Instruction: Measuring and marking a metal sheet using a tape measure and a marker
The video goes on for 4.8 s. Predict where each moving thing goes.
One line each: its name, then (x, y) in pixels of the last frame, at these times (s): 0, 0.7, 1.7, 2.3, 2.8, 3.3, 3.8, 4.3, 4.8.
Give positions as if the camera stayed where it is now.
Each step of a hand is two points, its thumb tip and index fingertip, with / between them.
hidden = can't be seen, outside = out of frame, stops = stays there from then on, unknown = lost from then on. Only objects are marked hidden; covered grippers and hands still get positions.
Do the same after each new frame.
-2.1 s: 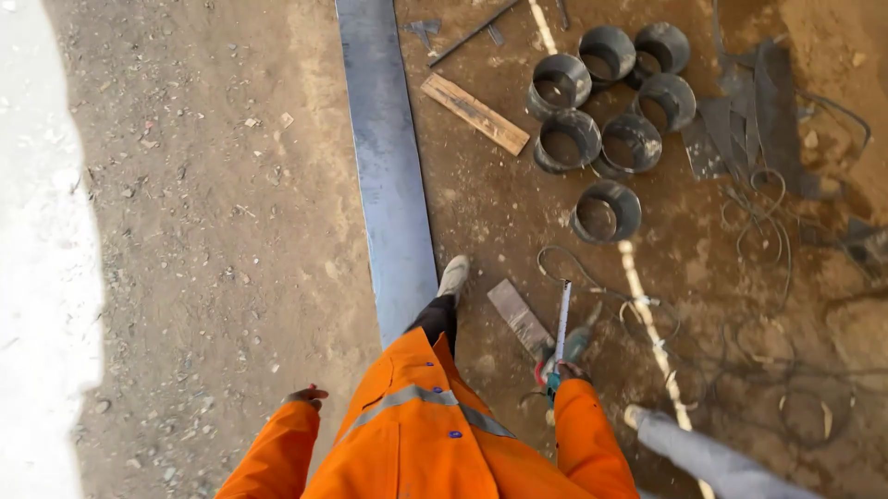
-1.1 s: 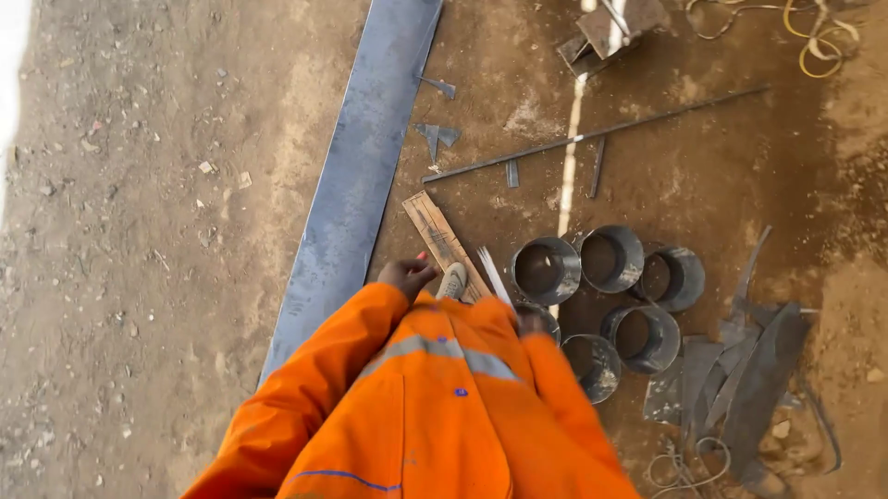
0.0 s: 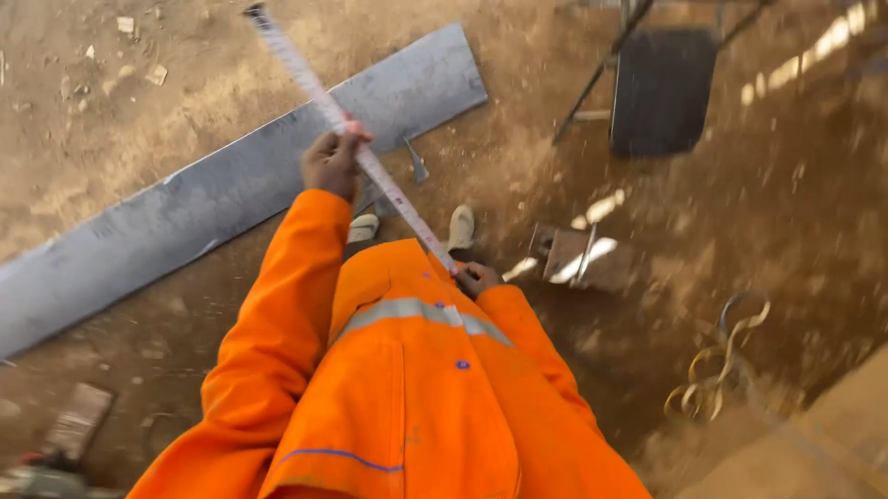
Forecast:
teal tape measure: (463, 276) (540, 201) (549, 156) (572, 148) (550, 149) (536, 157) (531, 171) (509, 189) (422, 224)
red and white marker: (352, 129) (336, 216) (396, 264) (441, 232) (445, 226) (451, 257) (474, 260) (423, 318) (294, 371)
left hand: (363, 136)/(368, 151) (352, 210)/(344, 217) (406, 246)/(405, 246) (459, 220)/(435, 227) (467, 218)/(463, 216) (469, 241)/(461, 240) (484, 243)/(492, 264) (417, 312)/(444, 315) (307, 361)/(313, 352)
right hand: (455, 273)/(458, 276) (526, 206)/(531, 210) (530, 162)/(545, 161) (549, 157)/(559, 160) (539, 166)/(549, 161) (519, 173)/(517, 167) (521, 185)/(525, 179) (492, 196)/(498, 188) (417, 225)/(422, 219)

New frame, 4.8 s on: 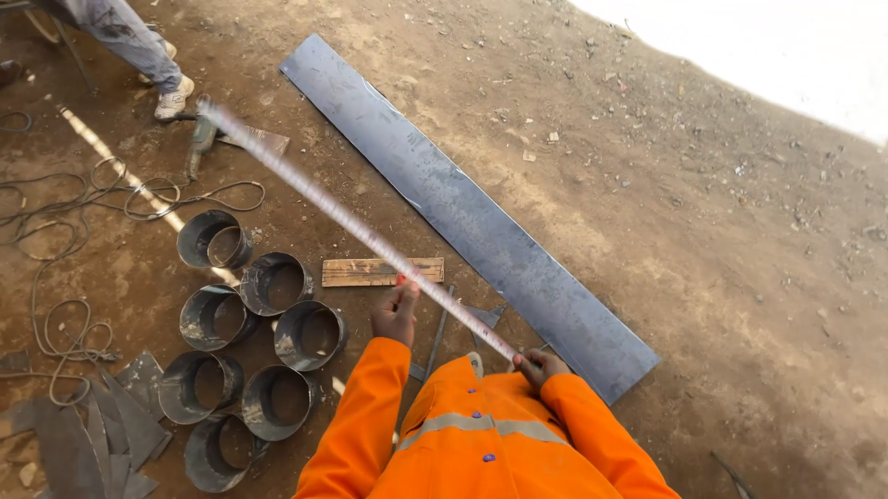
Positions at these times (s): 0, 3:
teal tape measure: (530, 363) (473, 198)
right hand: (514, 362)/(517, 365) (490, 212)/(484, 204)

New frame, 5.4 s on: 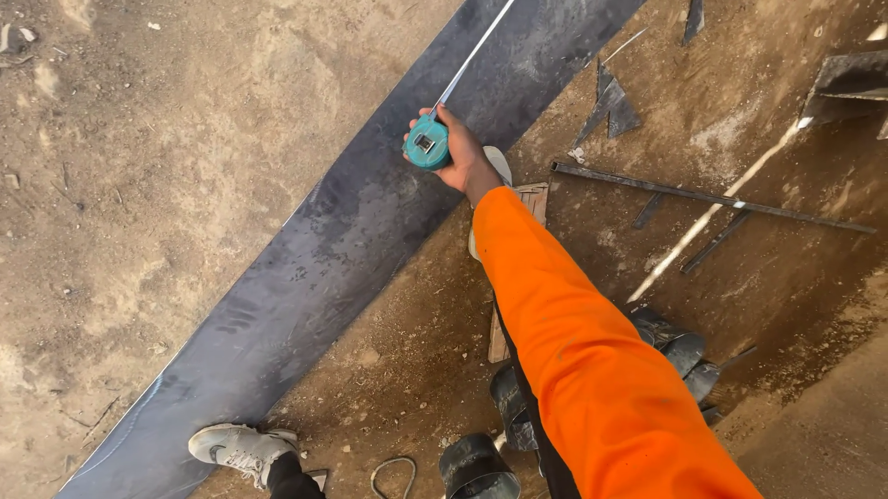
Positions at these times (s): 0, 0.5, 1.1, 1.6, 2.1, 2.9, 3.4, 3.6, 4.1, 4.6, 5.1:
teal tape measure: (427, 143) (397, 157) (281, 272) (273, 263) (282, 245) (280, 243) (263, 265) (266, 262) (266, 264) (269, 254) (259, 268)
red and white marker: hidden hidden (248, 447) (235, 267) (252, 234) (267, 208) (259, 199) (303, 149) (395, 428) (396, 351) (420, 348)
right hand: (437, 106)/(420, 112) (408, 120)/(387, 125) (301, 237)/(299, 247) (291, 230)/(293, 246) (290, 233)/(289, 252) (298, 192)/(292, 188) (258, 179)/(263, 196) (305, 123)/(303, 111) (388, 420)/(384, 422) (393, 348)/(381, 351) (400, 316)/(380, 332)

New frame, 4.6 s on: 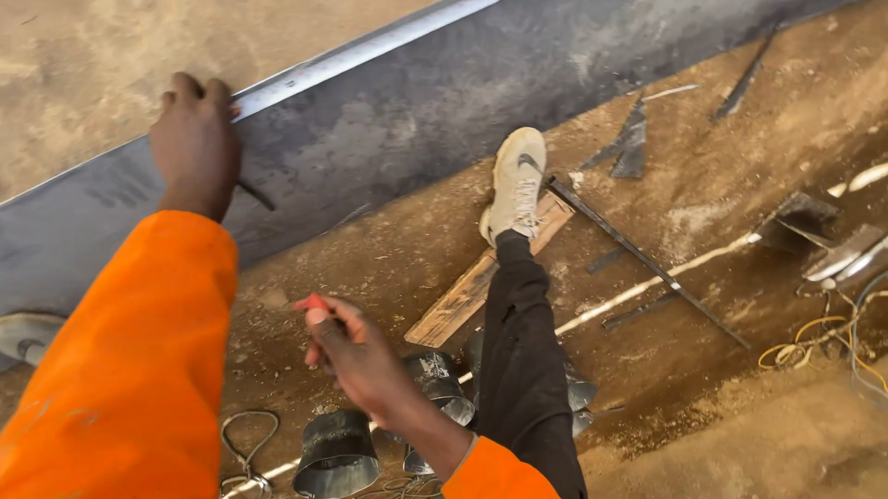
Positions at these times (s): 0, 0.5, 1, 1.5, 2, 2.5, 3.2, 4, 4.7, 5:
teal tape measure: (194, 132) (173, 143) stops
red and white marker: (318, 316) (352, 325) (346, 322) (350, 315) (349, 313) (340, 314) stops
left hand: (232, 107)/(223, 103) (220, 113)/(212, 110) (225, 110)/(217, 105) (225, 111)/(217, 105) (211, 124)/(218, 108) stops
right hand: (317, 312)/(297, 308) (344, 278)/(308, 286) (330, 284)/(303, 279) (339, 278)/(316, 271) (336, 273)/(311, 266) (326, 274)/(303, 270) (319, 277)/(297, 272) stops

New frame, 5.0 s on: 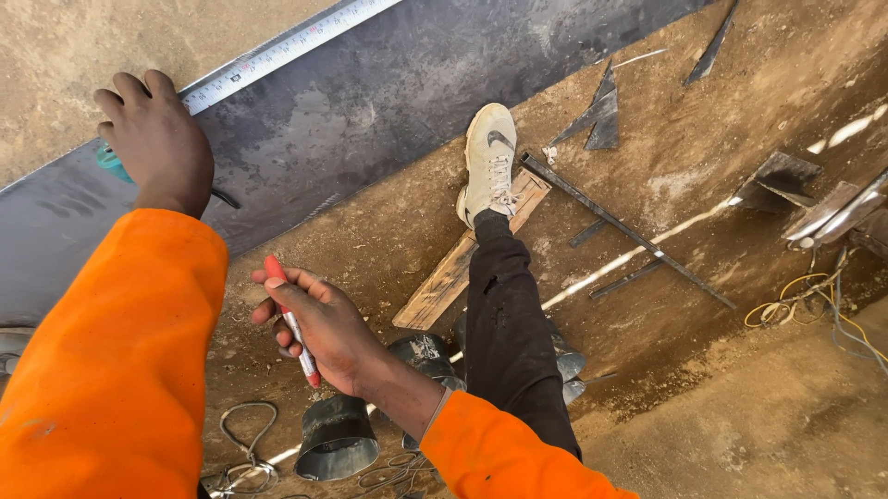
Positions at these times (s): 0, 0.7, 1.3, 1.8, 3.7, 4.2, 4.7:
teal tape measure: (117, 158) (119, 164) (115, 176) (114, 179) hidden hidden (132, 149)
red and white marker: (293, 322) (295, 323) (319, 312) (566, 147) outside outside outside
left hand: (161, 132)/(156, 99) (168, 127)/(152, 97) (161, 131)/(148, 101) (159, 142)/(152, 117) unknown
right hand: (271, 284)/(252, 279) (277, 281)/(256, 278) (310, 250)/(279, 248) (580, 79)/(519, 93) outside outside outside

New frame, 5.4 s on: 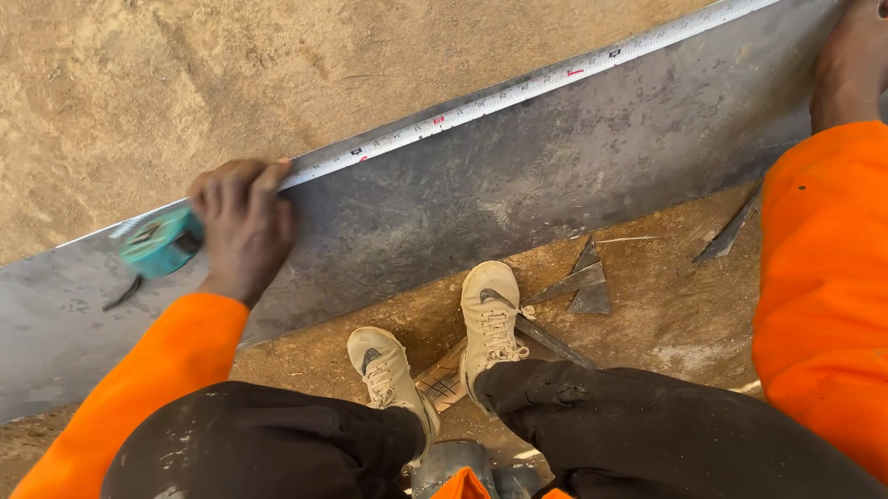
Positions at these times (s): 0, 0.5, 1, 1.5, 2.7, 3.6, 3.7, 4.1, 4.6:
teal tape measure: (161, 243) (221, 211) (219, 207) (212, 214) (195, 215) (205, 212) stops
red and white marker: hidden hidden hidden (752, 91) (471, 337) (499, 207) (471, 207) (506, 175) (522, 158)
left hand: (266, 191)/(278, 162) (362, 147)/(358, 144) (360, 139)/(353, 140) (353, 142)/(346, 141) (339, 146)/(333, 141) (348, 142)/(341, 146) (347, 141)/(340, 144) (347, 142)/(340, 146) (353, 141)/(343, 133)

